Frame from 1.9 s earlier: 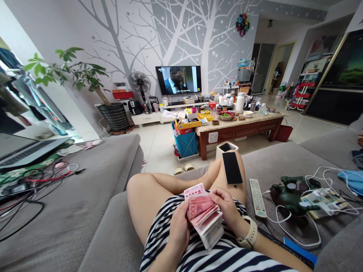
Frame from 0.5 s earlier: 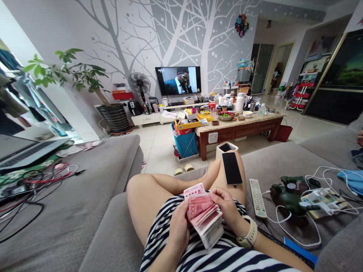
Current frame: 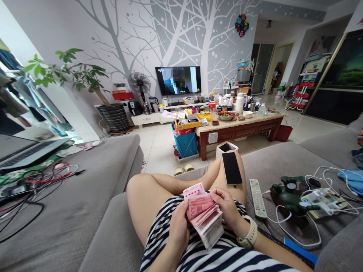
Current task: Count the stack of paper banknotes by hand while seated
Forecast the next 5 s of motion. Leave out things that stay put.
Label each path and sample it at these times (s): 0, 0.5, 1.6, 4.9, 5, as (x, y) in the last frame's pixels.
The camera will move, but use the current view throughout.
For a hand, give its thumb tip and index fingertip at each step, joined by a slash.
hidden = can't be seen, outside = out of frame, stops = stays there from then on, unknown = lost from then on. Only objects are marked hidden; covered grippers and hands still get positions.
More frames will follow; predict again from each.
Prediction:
stack of paper banknotes: (204, 215) (205, 219) (205, 224) (218, 204) (221, 200)
left hand: (190, 200)/(195, 197) (192, 201)/(197, 200) (184, 194)/(192, 206) unknown
right hand: (211, 193)/(211, 202) (205, 197)/(208, 199) (207, 205)/(208, 210) (218, 197)/(213, 191) (222, 192)/(218, 187)

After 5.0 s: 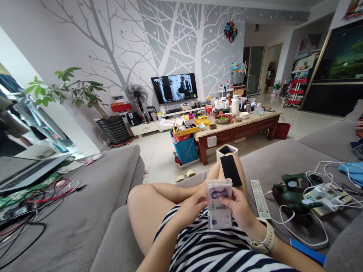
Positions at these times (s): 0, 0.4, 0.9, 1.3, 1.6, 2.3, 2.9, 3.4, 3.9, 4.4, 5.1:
stack of paper banknotes: (220, 205) (226, 201) (222, 210) (224, 210) (225, 208) (226, 211) (227, 215) (233, 213) (233, 216) (229, 210) (230, 210)
right hand: (219, 197)/(216, 192) (226, 196)/(221, 190) (222, 210)/(217, 208) (225, 210)/(221, 206) (224, 211)/(219, 203) (225, 204)/(221, 205) (225, 205)/(222, 207) (231, 211)/(223, 204) (232, 214)/(224, 212) (228, 211)/(220, 206) (229, 200)/(224, 202)

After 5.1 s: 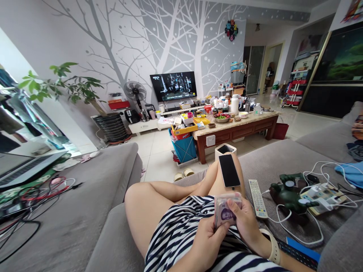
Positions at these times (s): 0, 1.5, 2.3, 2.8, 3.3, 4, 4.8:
stack of paper banknotes: (228, 209) (212, 204) (214, 204) (215, 204) (214, 204) stops
left hand: (230, 222)/(232, 233) (207, 202)/(214, 203) (212, 206)/(216, 205) (214, 205)/(218, 204) (213, 205)/(217, 205) (210, 202)/(216, 204) (206, 202)/(213, 202)
right hand: (228, 199)/(222, 201) (219, 193)/(216, 186) (222, 196)/(232, 204) (220, 198)/(230, 206) (220, 196)/(231, 204) (220, 195)/(229, 204) (220, 200)/(222, 205)

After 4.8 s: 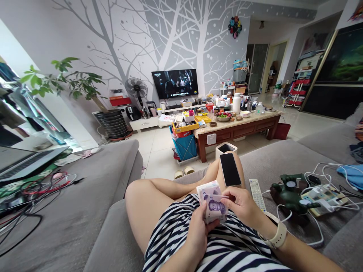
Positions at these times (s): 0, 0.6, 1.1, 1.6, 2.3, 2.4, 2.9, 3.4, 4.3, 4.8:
stack of paper banknotes: (212, 202) (212, 203) (212, 203) (215, 210) (217, 213) stops
left hand: (206, 200)/(213, 200) (207, 201)/(215, 202) (208, 202)/(215, 202) (210, 201)/(216, 203) (211, 201)/(215, 203) (210, 200)/(215, 202) (211, 202)/(216, 205) (210, 202)/(217, 205) (211, 202)/(218, 204) (215, 207)/(216, 205)
right hand: (221, 199)/(223, 204) (222, 201)/(226, 207) (223, 201)/(223, 209) (226, 201)/(229, 219) (221, 195)/(231, 204) (221, 195)/(231, 204) (222, 204)/(227, 212) (222, 204)/(225, 214) (224, 206)/(227, 222) (222, 193)/(232, 202)

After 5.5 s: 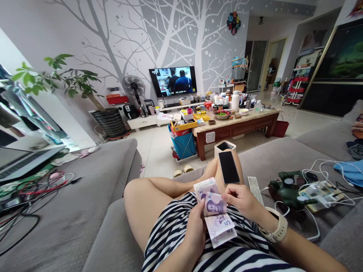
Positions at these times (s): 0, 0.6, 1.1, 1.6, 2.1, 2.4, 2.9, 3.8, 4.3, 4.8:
stack of paper banknotes: (215, 212) (215, 211) (215, 211) (215, 211) (216, 212) (216, 212) (215, 212) (214, 208) (213, 203) (215, 208)
left hand: (207, 198)/(214, 199) (208, 199)/(214, 200) (208, 199)/(215, 202) (208, 199)/(215, 201) (214, 203)/(215, 201) (213, 204)/(214, 202) (208, 198)/(215, 201) (208, 197)/(216, 204) (208, 198)/(216, 199) (213, 202)/(216, 201)
right hand: (220, 195)/(229, 203) (220, 198)/(224, 207) (219, 202)/(225, 209) (223, 202)/(227, 217) (220, 194)/(229, 205) (220, 194)/(228, 204) (220, 198)/(228, 206) (220, 203)/(224, 211) (220, 198)/(228, 208) (220, 194)/(228, 203)

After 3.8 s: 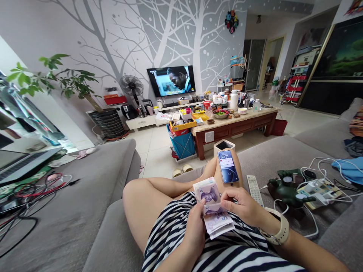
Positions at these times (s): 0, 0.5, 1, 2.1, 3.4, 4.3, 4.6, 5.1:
left hand: (207, 197)/(215, 204) (207, 198)/(215, 199) (212, 202)/(215, 201) (206, 197)/(215, 202) stops
right hand: (219, 203)/(223, 210) (219, 198)/(227, 207) (219, 193)/(227, 202) (220, 200)/(223, 208) stops

